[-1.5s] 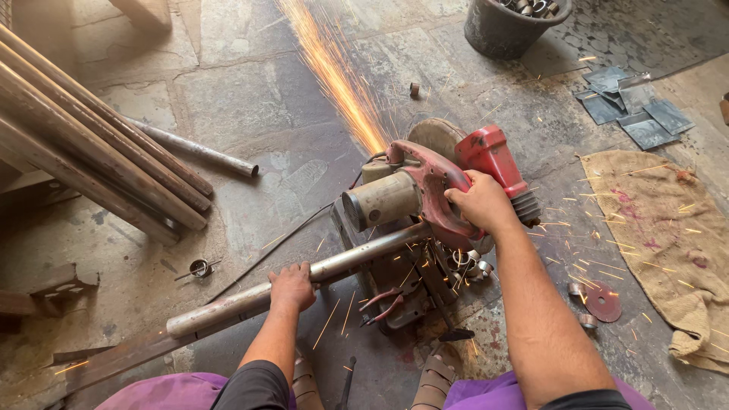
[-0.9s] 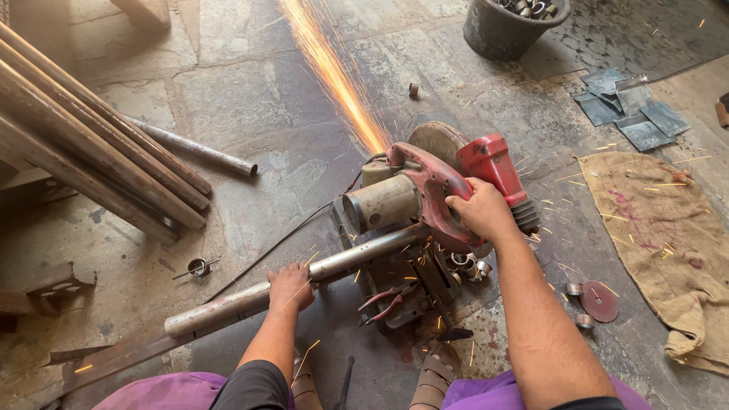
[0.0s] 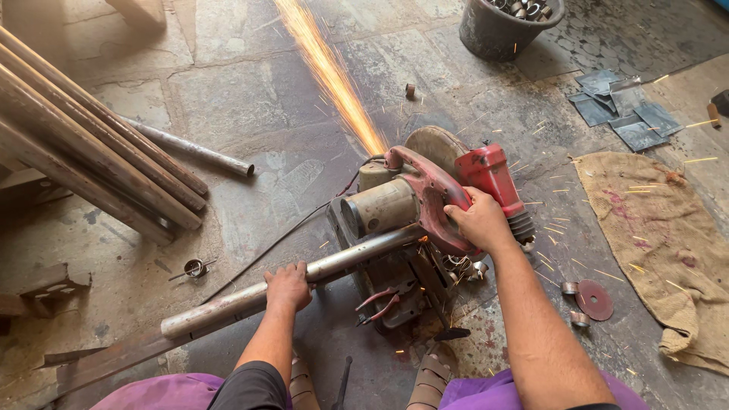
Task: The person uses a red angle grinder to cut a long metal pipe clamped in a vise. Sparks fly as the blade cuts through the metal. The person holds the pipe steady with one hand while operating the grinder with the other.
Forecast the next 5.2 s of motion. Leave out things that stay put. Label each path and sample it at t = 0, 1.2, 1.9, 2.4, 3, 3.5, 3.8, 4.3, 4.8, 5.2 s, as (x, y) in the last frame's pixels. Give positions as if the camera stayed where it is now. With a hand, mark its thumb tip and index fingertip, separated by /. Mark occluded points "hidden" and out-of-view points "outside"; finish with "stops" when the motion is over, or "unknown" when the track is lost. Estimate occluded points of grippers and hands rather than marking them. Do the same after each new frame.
long silver metal pipe: (296, 279) (294, 280) (294, 279) (293, 278) (294, 278) (301, 275) (297, 275) (248, 288) (279, 267) (274, 274)
red chop saw: (436, 199) (434, 202) (436, 203) (436, 202) (429, 172) (419, 156) stops
left hand: (311, 286)/(302, 266) (313, 285)/(303, 265) (311, 285)/(304, 267) (314, 284)/(304, 265) (311, 286)/(303, 262) (316, 284)/(310, 261) (312, 283)/(304, 257) (265, 292)/(253, 267) (301, 269)/(292, 245) (291, 280)/(284, 254)
right hand: (446, 210)/(451, 197) (449, 215)/(455, 202) (450, 217)/(456, 203) (451, 217)/(457, 203) (437, 167)/(440, 166) (421, 136)/(430, 139) stops

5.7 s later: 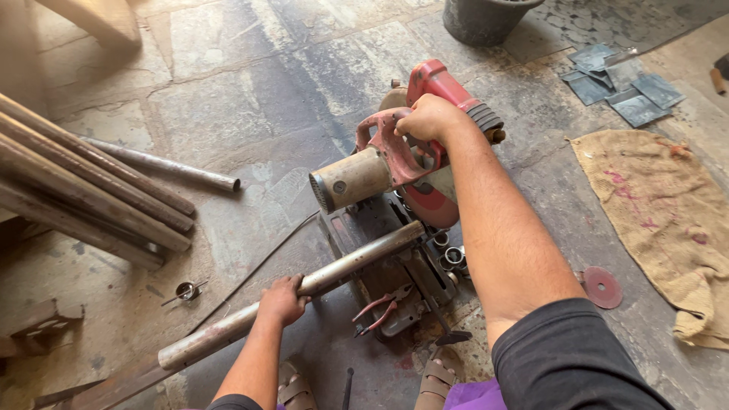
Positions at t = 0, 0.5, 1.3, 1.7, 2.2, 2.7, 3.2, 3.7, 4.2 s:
red chop saw: (404, 154) (406, 152) (405, 157) (410, 165) (413, 176) stops
left hand: (308, 299)/(299, 275) (308, 280)/(301, 262) (306, 293)/(297, 275) stops
right hand: (401, 132)/(411, 132) (403, 132)/(412, 134) (406, 137)/(412, 139) (413, 154)/(418, 156) (417, 169)/(421, 169) (416, 169)/(420, 168) stops

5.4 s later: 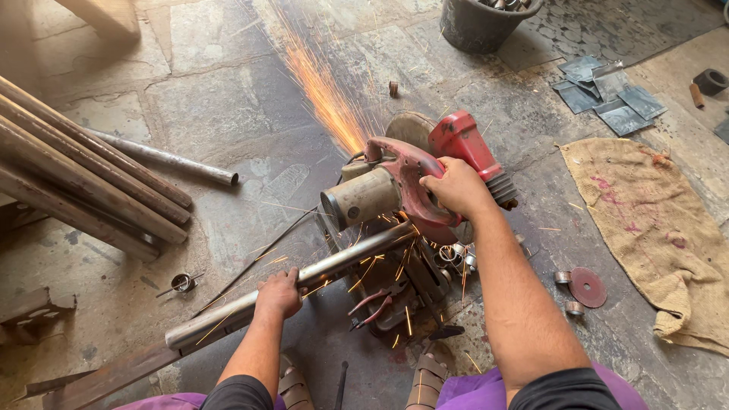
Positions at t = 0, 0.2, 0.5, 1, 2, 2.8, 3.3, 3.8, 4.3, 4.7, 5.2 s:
red chop saw: (418, 184) (417, 186) (418, 187) (419, 189) (418, 194) (419, 199) (418, 201) (418, 203) (419, 203) (420, 204) (415, 181)
left hand: (305, 288)/(295, 270) (303, 289)/(295, 272) (305, 289)/(295, 272) (305, 288)/(295, 270) (304, 288)/(294, 270) (304, 287)/(295, 268) (304, 287)/(294, 268) (304, 287)/(295, 268) (304, 286)/(295, 268) (305, 285)/(296, 267) (290, 291)/(295, 269)
right hand: (423, 183)/(430, 181) (423, 184)/(430, 183) (423, 187)/(429, 184) (425, 192)/(429, 184) (428, 201)/(434, 186) (430, 208)/(436, 193) (430, 211)/(437, 194) (431, 214)/(436, 197) (431, 215)/(438, 197) (434, 216)/(439, 200) (421, 176)/(424, 175)

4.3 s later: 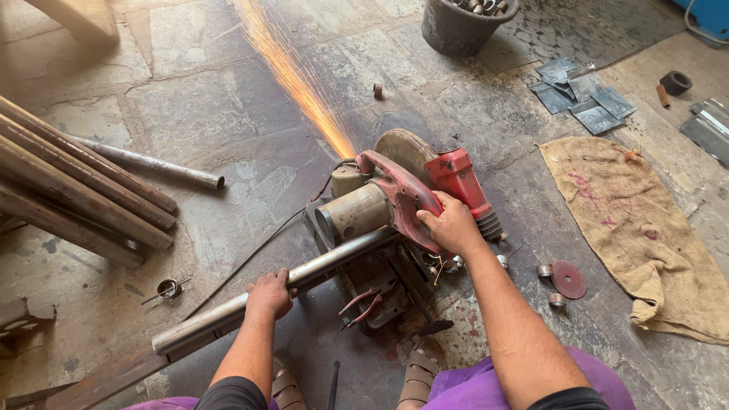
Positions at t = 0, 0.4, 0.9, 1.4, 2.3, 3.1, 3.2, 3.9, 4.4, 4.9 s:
long silver metal pipe: (279, 285) (279, 284) (281, 285) (290, 288) (259, 289) (258, 282) (263, 279) (260, 276) (264, 274) (239, 282)
red chop saw: (407, 203) (407, 203) (402, 181) (394, 161) (394, 160) (396, 156) (394, 156) (389, 149) (388, 138) (385, 133)
left hand: (294, 289)/(285, 270) (295, 288)/(285, 270) (280, 294)/(285, 272) (293, 301)/(290, 274) (262, 303)/(257, 275) (270, 291)/(266, 262) (275, 286)/(273, 257) (273, 284)/(272, 255) (276, 281)/(275, 254) (250, 292)/(253, 263)
right hand: (419, 214)/(425, 197) (422, 215)/(426, 199) (408, 176)/(411, 175) (393, 139)/(403, 143) (392, 140)/(399, 143) (393, 138)/(399, 142) (392, 139)/(399, 142) (382, 122)/(393, 120) (380, 105)/(392, 108) (378, 98)/(388, 86)

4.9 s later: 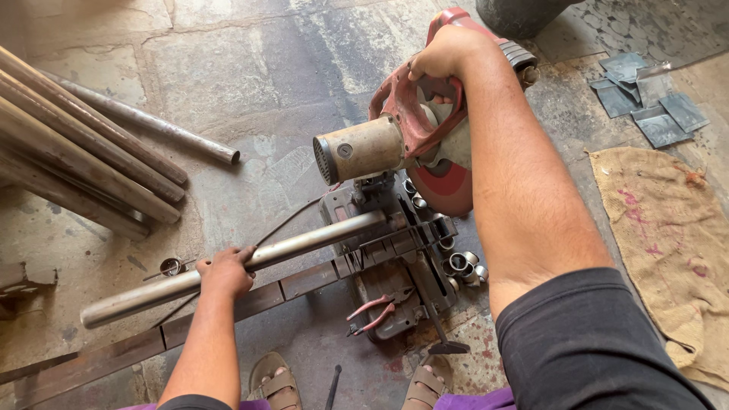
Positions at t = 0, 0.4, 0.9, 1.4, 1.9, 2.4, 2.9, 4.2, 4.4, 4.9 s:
long silver metal pipe: (238, 266) (245, 261) (253, 253) (264, 252) (269, 266) (291, 273) (295, 260) (275, 278) (283, 277) (298, 278)
red chop saw: (419, 118) (422, 118) (419, 117) (419, 118) (421, 120) (422, 125) (421, 123) (423, 132) stops
left hand: (249, 279)/(256, 247) (260, 272)/(263, 242) (265, 263)/(274, 237) (277, 263)/(277, 234) (275, 279)/(277, 250) (298, 286)/(299, 257) (318, 261)/(316, 232) (283, 285)/(283, 256) (291, 285)/(292, 257) (304, 284)/(306, 260)
right hand: (416, 75)/(431, 62) (418, 77)/(435, 61) (415, 74)/(431, 61) (416, 75)/(433, 65) (417, 77)/(433, 75) (420, 85)/(430, 82) (419, 81)/(428, 82) (423, 95)/(431, 95) (422, 96)/(433, 99) (427, 100)/(433, 102)

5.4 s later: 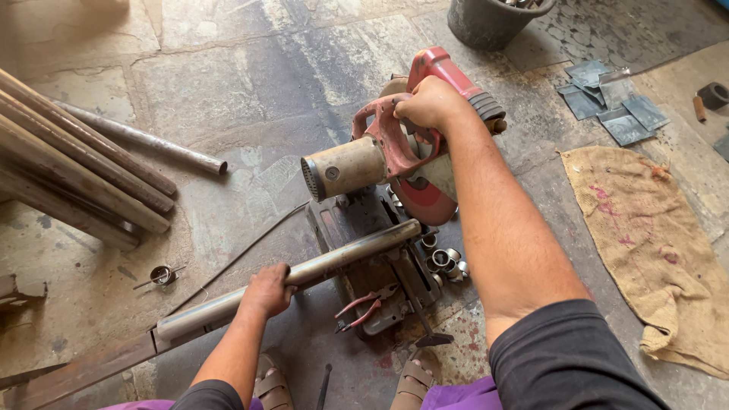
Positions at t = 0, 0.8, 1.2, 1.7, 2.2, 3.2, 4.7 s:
red chop saw: (400, 143) (401, 156) (400, 163) (402, 165) (403, 167) (408, 171) (409, 178)
left hand: (293, 288)/(284, 273) (292, 279)/(285, 259) (292, 276)/(285, 258) (291, 277)/(283, 257) (291, 278)/(282, 263) stops
right hand: (401, 113)/(412, 114) (412, 151)/(414, 152) (412, 164)/(416, 163) (413, 167)/(415, 164) (412, 166)/(414, 163) (417, 172)/(422, 167) (418, 182)/(422, 176)

